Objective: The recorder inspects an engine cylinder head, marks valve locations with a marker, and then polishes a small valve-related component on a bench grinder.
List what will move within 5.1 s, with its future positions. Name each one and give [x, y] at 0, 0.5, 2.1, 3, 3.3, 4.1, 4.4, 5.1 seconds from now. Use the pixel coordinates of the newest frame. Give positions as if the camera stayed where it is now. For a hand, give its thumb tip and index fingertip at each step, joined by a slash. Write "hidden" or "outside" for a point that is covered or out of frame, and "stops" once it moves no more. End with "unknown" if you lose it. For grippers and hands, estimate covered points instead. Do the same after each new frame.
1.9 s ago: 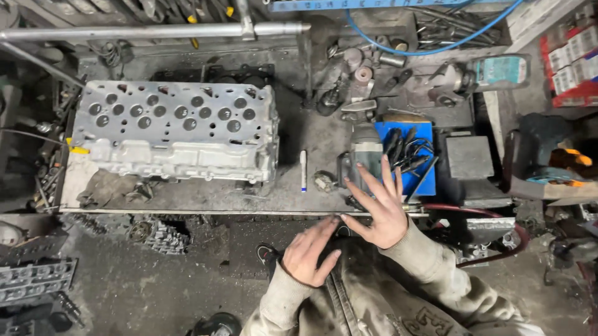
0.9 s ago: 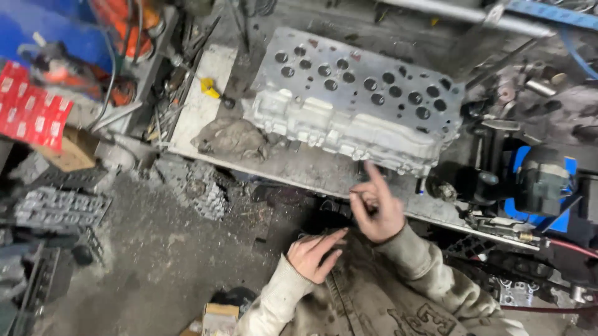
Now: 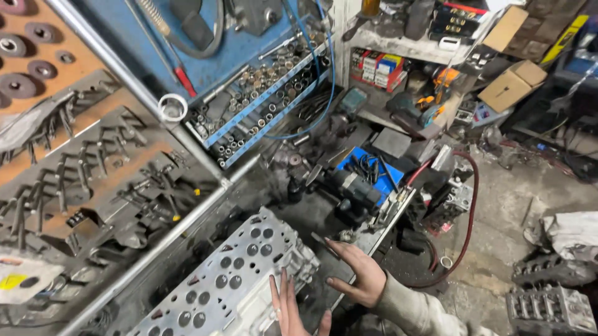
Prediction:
long steel ring-handled forceps: hidden hidden [298, 10] [326, 156] [319, 261] outside outside [83, 314]
left hand: [325, 305]/[289, 279] [391, 190]/[355, 169] [339, 146]/[335, 140] [339, 245]/[336, 240] outside outside outside outside
right hand: [332, 282]/[330, 240] [391, 176]/[385, 146] [320, 43]/[318, 49] [338, 212]/[332, 216] [312, 320]/[310, 323] outside outside outside

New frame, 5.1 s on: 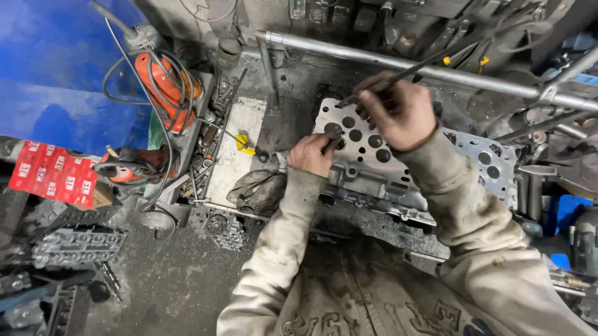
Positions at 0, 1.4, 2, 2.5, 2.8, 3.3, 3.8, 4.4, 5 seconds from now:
long steel ring-handled forceps: [435, 59] [416, 112] [508, 109] [421, 128] [513, 122] [458, 123] outside [557, 137] [528, 135]
bunch of engine valves: [334, 133] [342, 133] [368, 124] [347, 146] [382, 133] [395, 141] [425, 134] [418, 144] [422, 147]
left hand: [334, 141]/[331, 137] [350, 144]/[355, 152] [378, 134]/[381, 135] [353, 157]/[356, 155] [387, 142]/[392, 136] [408, 154]/[401, 157] [434, 145]/[433, 147] [430, 154]/[426, 153] [430, 148]/[428, 160]
right hand: [363, 101]/[360, 100] [389, 131]/[388, 130] [421, 142]/[417, 136] [393, 152]/[395, 146] [437, 151]/[435, 143] [436, 148]/[441, 146] [504, 153]/[502, 146] [474, 162]/[473, 159] [495, 158]/[495, 158]

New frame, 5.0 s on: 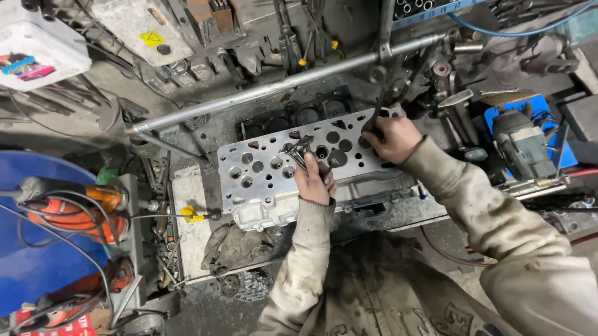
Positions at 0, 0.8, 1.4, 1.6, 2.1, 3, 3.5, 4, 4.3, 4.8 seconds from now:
long steel ring-handled forceps: [381, 99] [427, 79] [461, 76] [455, 78] [412, 108] [506, 201] [423, 177] hidden hidden hidden
bunch of engine valves: [304, 154] [331, 139] [332, 128] [341, 135] [329, 175] [365, 204] [366, 219] [358, 227] [368, 224] [369, 217]
left hand: [308, 153]/[317, 161] [345, 149]/[346, 146] [343, 132]/[359, 121] [355, 143]/[366, 152] [341, 185]/[343, 178] [379, 215]/[378, 203] [377, 222]/[373, 217] [371, 233]/[366, 228] [382, 230]/[378, 226] [382, 220]/[378, 215]
right hand: [367, 131]/[371, 129] [368, 144]/[364, 136] [405, 125]/[397, 128] [400, 128]/[391, 132] [387, 141]/[395, 139] [428, 223]/[421, 217] [416, 207]/[423, 205] [411, 153]/[403, 147] [399, 150]/[384, 143] [401, 154]/[380, 147]

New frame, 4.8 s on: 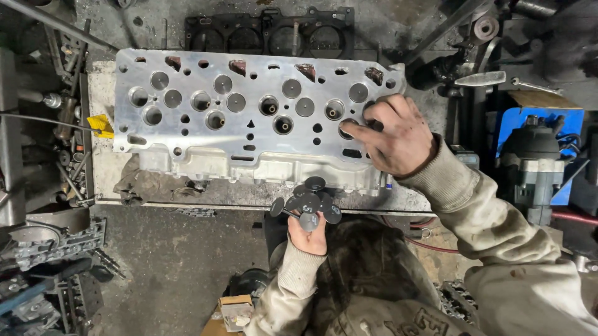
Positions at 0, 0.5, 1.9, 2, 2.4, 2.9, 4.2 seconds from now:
bunch of engine valves: [307, 203] [305, 204] outside outside outside outside outside
left hand: [321, 211]/[318, 205] [319, 214]/[315, 207] outside outside outside outside outside
right hand: [370, 144]/[345, 127] [375, 142]/[346, 127] outside outside outside outside outside

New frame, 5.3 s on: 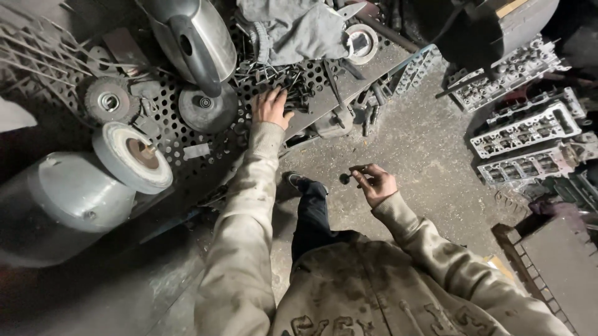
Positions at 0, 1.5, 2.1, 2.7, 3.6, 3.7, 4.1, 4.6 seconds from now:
bunch of engine valves: [291, 95] [266, 106] stops
single engine valve: [353, 174] [176, 250] [180, 237] [197, 215] stops
left hand: [293, 114]/[284, 89] [150, 208]/[153, 204] [166, 232]/[174, 223] [181, 201]/[190, 195] [176, 195]/[185, 189] stops
right hand: [354, 174]/[355, 170] [174, 240]/[172, 236] [187, 235]/[182, 238] [203, 212]/[193, 210] [200, 207]/[199, 209] [200, 207]/[198, 210] [197, 208]/[192, 209] [196, 207]/[192, 209]

